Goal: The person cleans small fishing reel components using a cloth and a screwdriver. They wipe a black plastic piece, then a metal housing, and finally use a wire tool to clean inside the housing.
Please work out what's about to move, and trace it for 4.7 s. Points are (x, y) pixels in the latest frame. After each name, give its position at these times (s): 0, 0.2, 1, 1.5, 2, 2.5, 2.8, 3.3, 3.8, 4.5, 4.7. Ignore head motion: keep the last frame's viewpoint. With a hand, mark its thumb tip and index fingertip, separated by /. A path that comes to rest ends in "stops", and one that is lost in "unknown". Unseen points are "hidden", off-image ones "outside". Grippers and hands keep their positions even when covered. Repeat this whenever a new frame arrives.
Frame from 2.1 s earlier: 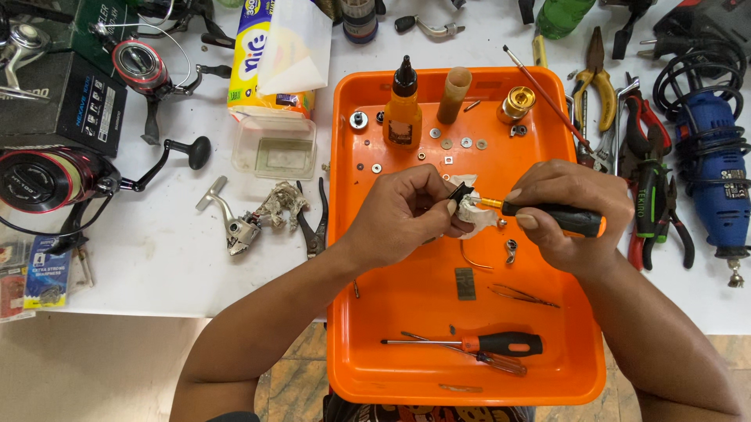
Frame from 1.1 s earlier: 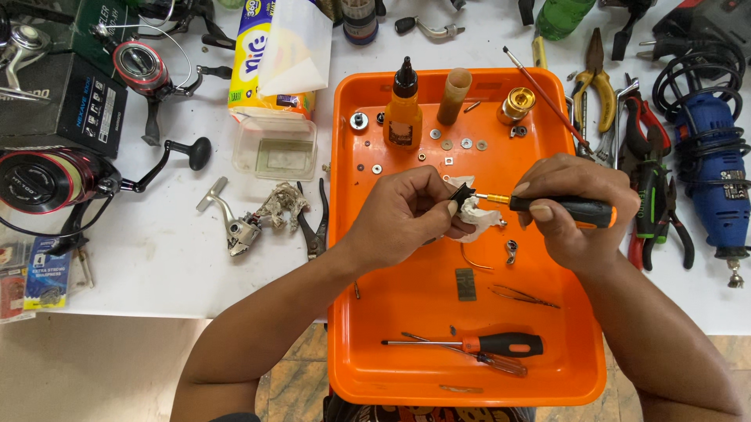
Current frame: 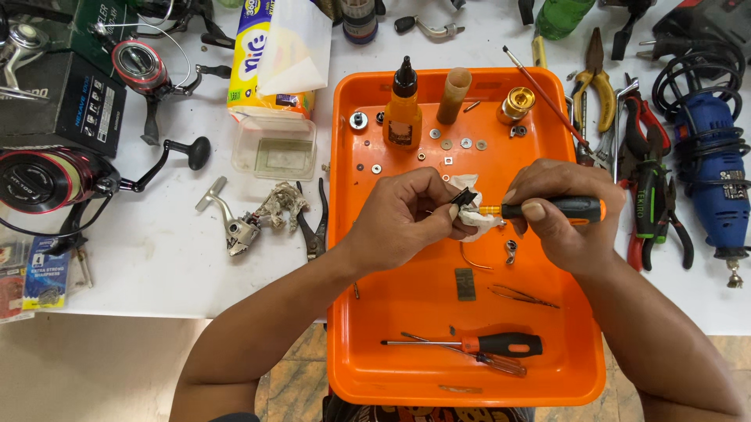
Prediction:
small black and orange screwdriver with gold collar: (540, 210) (540, 208) (570, 170) (527, 219) (531, 232) stops
small black plastic reel piece: (462, 198) (464, 199) (450, 181) (454, 184) (456, 181) (465, 203) (463, 202) (463, 199) (464, 202) (465, 214) (468, 207)
crumpled white cloth: (474, 217) (474, 218) (468, 205) (470, 210) (481, 207) (476, 233) (481, 230) (475, 223) (495, 211) (480, 210) (483, 213)
left hand: (459, 211)/(451, 216) (459, 211)/(449, 216) (443, 191)/(436, 198) (445, 194)/(442, 199) (448, 197)/(447, 202) (464, 209)/(454, 214) (453, 209)/(452, 213) (443, 206)/(440, 216) (454, 214)/(444, 217) (460, 215)/(453, 218) (460, 213)/(456, 216)
right hand: (528, 206)/(510, 198) (526, 200)/(510, 197) (552, 139)/(580, 147) (504, 192)/(536, 174) (495, 194)/(496, 186) (474, 210)/(477, 194) (480, 202)/(486, 184) (473, 205)/(474, 203) (502, 185)/(499, 186) (471, 210)/(473, 201) (477, 195)/(472, 198)

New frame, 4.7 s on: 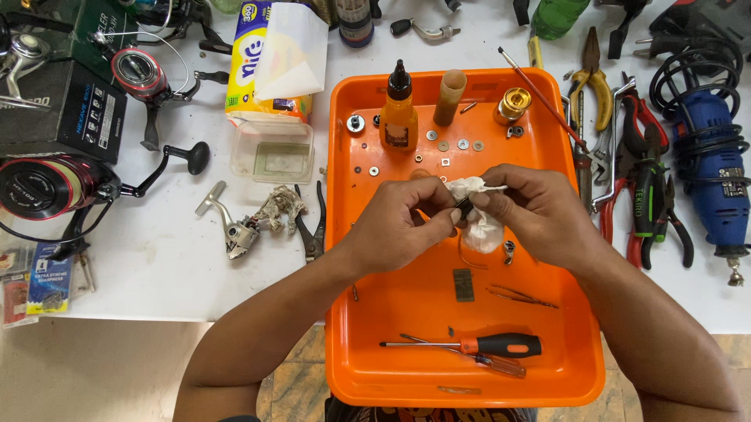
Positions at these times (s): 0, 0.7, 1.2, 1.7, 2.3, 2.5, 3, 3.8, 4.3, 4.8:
small black plastic reel piece: (464, 209) (471, 205) (470, 198) (450, 184) (462, 196) (458, 202) (456, 196) (457, 208) (460, 208) (460, 190)
crumpled white cloth: (479, 215) (486, 214) (489, 214) (481, 209) (481, 211) (475, 214) (470, 206) (473, 222) (475, 223) (494, 196)
left hand: (456, 214)/(453, 217) (460, 205)/(462, 214) (466, 209)/(463, 182) (439, 179)/(451, 172) (456, 207)/(456, 158) (455, 211)/(452, 153) (450, 204)/(444, 150) (451, 216)/(462, 167) (450, 218)/(461, 163) (450, 199)/(444, 152)
right hand: (473, 197)/(468, 199) (476, 204)/(476, 205) (481, 189)/(490, 197) (486, 187)/(479, 200) (476, 191)/(469, 172) (465, 203)/(463, 189) (482, 183)/(466, 187) (467, 206)/(469, 203) (473, 204)/(472, 205) (511, 165)/(508, 159)

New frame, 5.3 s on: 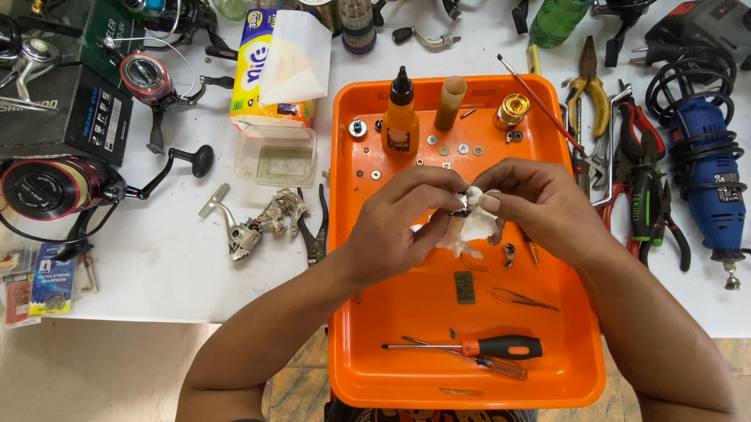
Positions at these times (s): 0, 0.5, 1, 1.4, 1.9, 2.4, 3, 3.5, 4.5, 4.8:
small black plastic reel piece: (461, 209) (473, 205) (472, 214) (462, 211) (460, 223) (461, 223) (450, 189) (459, 199) (485, 181) (482, 184)
crumpled white cloth: (473, 223) (484, 243) (492, 250) (493, 214) (472, 211) (475, 220) (531, 179) (494, 210) (486, 205) (486, 205)
left hand: (453, 203)/(465, 201) (463, 224)/(474, 177) (476, 227)/(485, 191) (472, 231)/(459, 200) (478, 237)/(465, 216) (481, 238)/(468, 217) (456, 205)/(451, 162) (459, 212)/(465, 173) (421, 245)/(421, 213) (414, 247)/(409, 233)
right hand: (483, 200)/(473, 192) (479, 208)/(476, 206) (482, 213)/(481, 218) (503, 198)/(501, 189) (479, 232)/(479, 230) (480, 233)/(481, 229) (530, 148)/(537, 142) (484, 194)/(488, 199) (490, 186)/(488, 180) (489, 190)/(487, 186)

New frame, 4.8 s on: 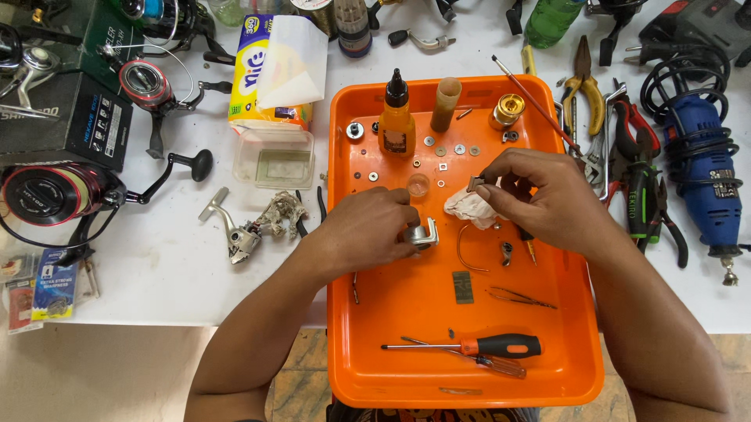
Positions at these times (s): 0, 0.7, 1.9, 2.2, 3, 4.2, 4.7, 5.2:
small black plastic reel piece: (476, 184) (509, 168) (430, 267) (421, 268) stops
crumpled white cloth: (473, 207) (473, 207) (473, 207) (466, 205) (477, 219) (482, 229) (482, 228) (492, 226)
silver metal reel housing: (421, 233) (460, 207) (418, 157) (422, 162) (434, 183) (448, 211) (454, 208) (447, 204)
left hand: (411, 247)/(407, 233) (445, 222)/(454, 202) (429, 174)/(435, 144) (434, 179)/(432, 168) (426, 202)/(449, 139) (461, 231)/(462, 195) (463, 227)/(464, 202) (456, 219)/(455, 194)
right hand: (485, 190)/(482, 186) (514, 169)/(506, 178) (443, 262)/(441, 261) (474, 225)/(461, 206) (476, 214)/(480, 186) (476, 232)/(491, 223) (473, 231)/(478, 228) (471, 225)/(468, 222)

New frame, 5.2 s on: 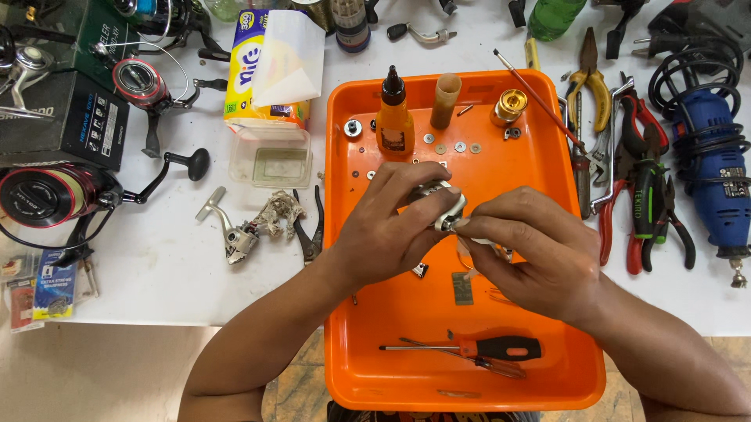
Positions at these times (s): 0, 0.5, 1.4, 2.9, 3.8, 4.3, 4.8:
crumpled white cloth: (479, 240) (480, 243) (497, 251) (482, 240) (489, 235) (479, 240) (478, 230)
left hand: (451, 222)/(450, 196) (445, 219)/(450, 198) (455, 232)/(447, 199) (456, 243)/(453, 205) stops
right hand: (466, 229)/(462, 226) (470, 226)/(464, 228) (481, 229)/(485, 225) (475, 231)/(471, 232) (474, 236)/(489, 225) (471, 238)/(477, 224) (477, 236)/(468, 230)

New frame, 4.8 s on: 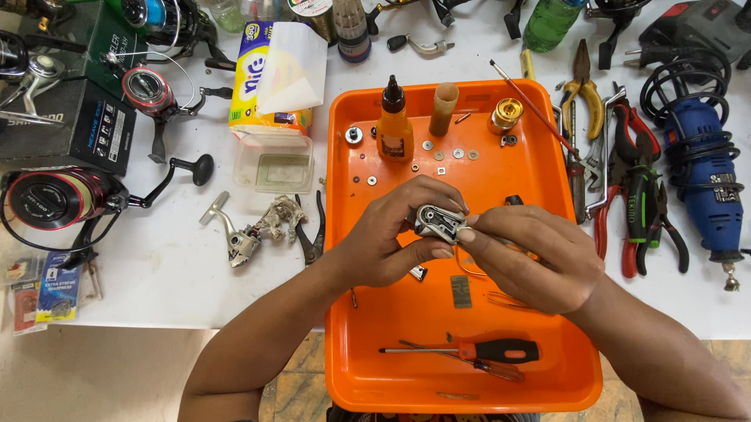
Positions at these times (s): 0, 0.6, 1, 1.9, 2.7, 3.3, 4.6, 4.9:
crumpled white cloth: (472, 224) (478, 214) (474, 223) (505, 237) (500, 229) (500, 229) (500, 229) hidden
silver metal reel housing: (440, 223) (436, 222) (436, 229) (381, 177) (402, 183) (400, 204) (419, 218) (416, 215)
tiny dark gray scrap: (449, 336) (449, 336) (449, 336) (449, 336) (441, 336) (424, 300) (448, 236) (435, 235)
left hand: (451, 247)/(452, 209) (449, 246)/(450, 211) (443, 250)/(451, 217) (393, 200)/(393, 166) (414, 206)/(415, 167) (405, 234)/(414, 191) (433, 244)/(433, 205) (430, 240)/(437, 199)
right hand: (474, 238)/(466, 233) (472, 232)/(466, 226) (466, 246)/(463, 238) (483, 222)/(495, 219) (459, 338)/(458, 337) (440, 301)/(443, 294) (461, 242)/(470, 225) (467, 233)/(462, 220)

